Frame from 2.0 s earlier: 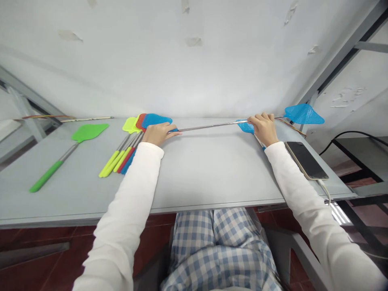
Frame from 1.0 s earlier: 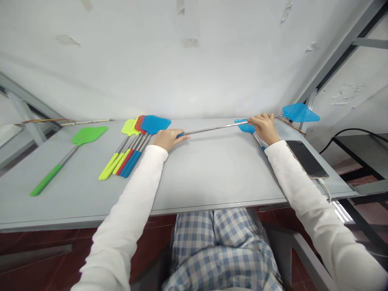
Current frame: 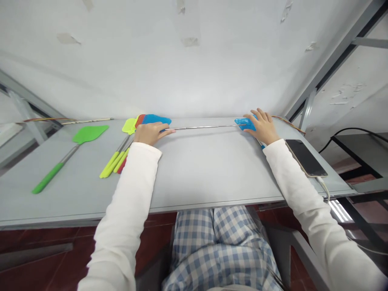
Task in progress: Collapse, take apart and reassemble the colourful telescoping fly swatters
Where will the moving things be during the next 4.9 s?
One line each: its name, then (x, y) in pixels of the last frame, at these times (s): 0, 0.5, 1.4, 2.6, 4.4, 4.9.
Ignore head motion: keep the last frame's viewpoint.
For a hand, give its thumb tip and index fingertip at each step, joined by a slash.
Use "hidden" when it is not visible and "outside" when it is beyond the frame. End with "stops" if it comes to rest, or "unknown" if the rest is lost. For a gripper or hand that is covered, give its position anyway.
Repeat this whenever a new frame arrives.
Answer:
blue telescoping fly swatter: (209, 126) (212, 127) (199, 130) (211, 124) (238, 137) (241, 129)
blue telescoping fly swatter: (143, 143) (143, 143) (143, 143) (143, 143) (150, 139) (200, 129)
left hand: (173, 130)/(167, 131) (174, 127)/(169, 135) (175, 123)/(173, 132) (200, 121)/(204, 134) (160, 134)/(154, 129) (200, 134)/(200, 131)
right hand: (247, 128)/(246, 119) (245, 124)/(244, 125) (238, 121)/(242, 113) (241, 116)/(251, 107) (236, 134)/(239, 130) (225, 134)/(221, 128)

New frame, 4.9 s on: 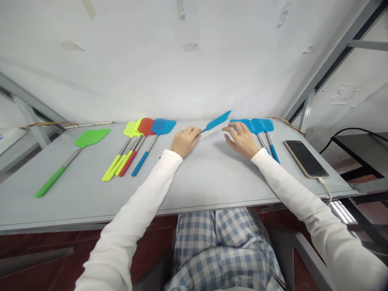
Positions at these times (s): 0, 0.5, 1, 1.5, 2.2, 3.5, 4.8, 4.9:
blue telescoping fly swatter: (201, 132) (212, 140) (215, 131) (220, 131) (220, 125) (215, 139) (219, 133) (218, 132)
left hand: (201, 136)/(201, 134) (214, 142)/(210, 140) (202, 136)/(198, 136) (202, 136)/(198, 134) (185, 133)/(183, 132) (209, 141)/(199, 142) (206, 136)/(202, 137) (207, 138)/(201, 137)
right hand: (226, 136)/(222, 130) (216, 141)/(216, 140) (229, 132)/(227, 130) (228, 131)/(225, 130) (243, 123)/(240, 125) (215, 143)/(218, 141) (226, 132)/(225, 132) (226, 133)/(223, 130)

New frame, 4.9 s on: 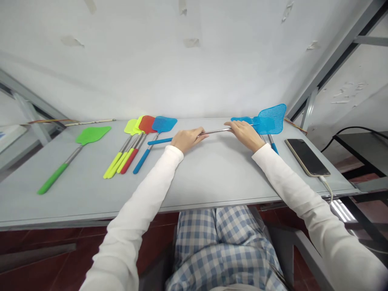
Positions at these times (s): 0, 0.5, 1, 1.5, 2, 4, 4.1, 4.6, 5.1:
blue telescoping fly swatter: (220, 130) (208, 122) (209, 122) (224, 123) (214, 132) (206, 134) (206, 134) (216, 129) (223, 139)
left hand: (208, 136)/(202, 136) (155, 121)/(153, 128) (139, 117)/(140, 127) (150, 121)/(150, 130) (188, 121)/(185, 129) (200, 130)/(197, 133) (201, 131)/(198, 132) (208, 125)/(212, 131) (225, 144)/(223, 135)
right hand: (227, 131)/(225, 128) (261, 116)/(254, 118) (271, 114)/(266, 116) (258, 115)/(260, 121) (220, 131)/(224, 135) (227, 124)/(229, 125) (225, 124)/(227, 126) (246, 106)/(239, 117) (220, 134)/(222, 137)

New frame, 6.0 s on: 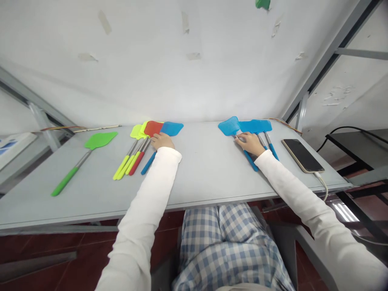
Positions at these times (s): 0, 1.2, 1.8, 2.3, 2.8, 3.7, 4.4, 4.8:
blue telescoping fly swatter: (159, 146) (211, 124) (217, 128) (212, 122) (215, 126) (213, 136) (209, 124) (219, 129)
left hand: (163, 136)/(164, 134) (197, 131)/(197, 129) (191, 130)/(192, 131) (172, 127)/(172, 126) (183, 131)/(184, 131) (211, 139)/(210, 134) (187, 128)/(187, 128) (200, 135)/(201, 134)
right hand: (236, 139)/(236, 138) (238, 120)/(238, 121) (226, 130)/(227, 131) (251, 121)/(251, 121) (246, 125)/(246, 127) (221, 133)/(216, 129) (237, 120)/(236, 122) (222, 131)/(221, 130)

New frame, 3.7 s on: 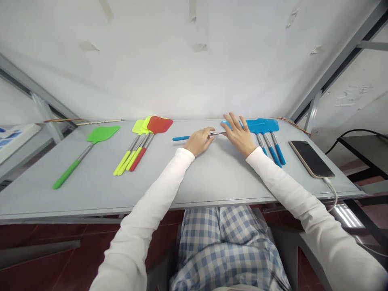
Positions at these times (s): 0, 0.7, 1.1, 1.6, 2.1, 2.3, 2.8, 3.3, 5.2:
blue telescoping fly swatter: (217, 134) (213, 121) (223, 127) (232, 119) (218, 120) (211, 122) (212, 127) (214, 133) (233, 141)
left hand: (214, 138)/(214, 132) (190, 125)/(190, 124) (203, 132)/(204, 132) (190, 127)/(186, 131) (167, 122)/(166, 126) (159, 122)/(156, 128) (192, 130)/(189, 131) (207, 136)/(203, 138) (193, 130)/(191, 126)
right hand: (226, 132)/(220, 127) (243, 119)/(241, 120) (227, 129)/(226, 129) (252, 116)/(253, 119) (264, 116)/(263, 118) (268, 118)/(266, 120) (234, 127)/(232, 129) (227, 131)/(223, 128) (235, 139)/(237, 133)

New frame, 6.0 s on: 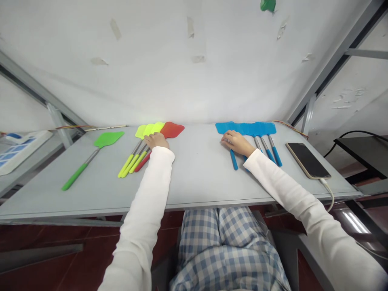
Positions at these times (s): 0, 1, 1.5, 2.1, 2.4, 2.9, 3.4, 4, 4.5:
red telescoping fly swatter: hidden (214, 131) (223, 137) (218, 125) (211, 128) (214, 127) (216, 136) (203, 132) (204, 135)
right hand: (223, 141)/(221, 141) (233, 127)/(231, 126) (218, 139)/(218, 139) (245, 123)/(245, 125) (264, 119)/(262, 121) (259, 125)/(258, 125) (241, 137)/(235, 136) (249, 128)/(246, 128) (246, 131)/(240, 131)

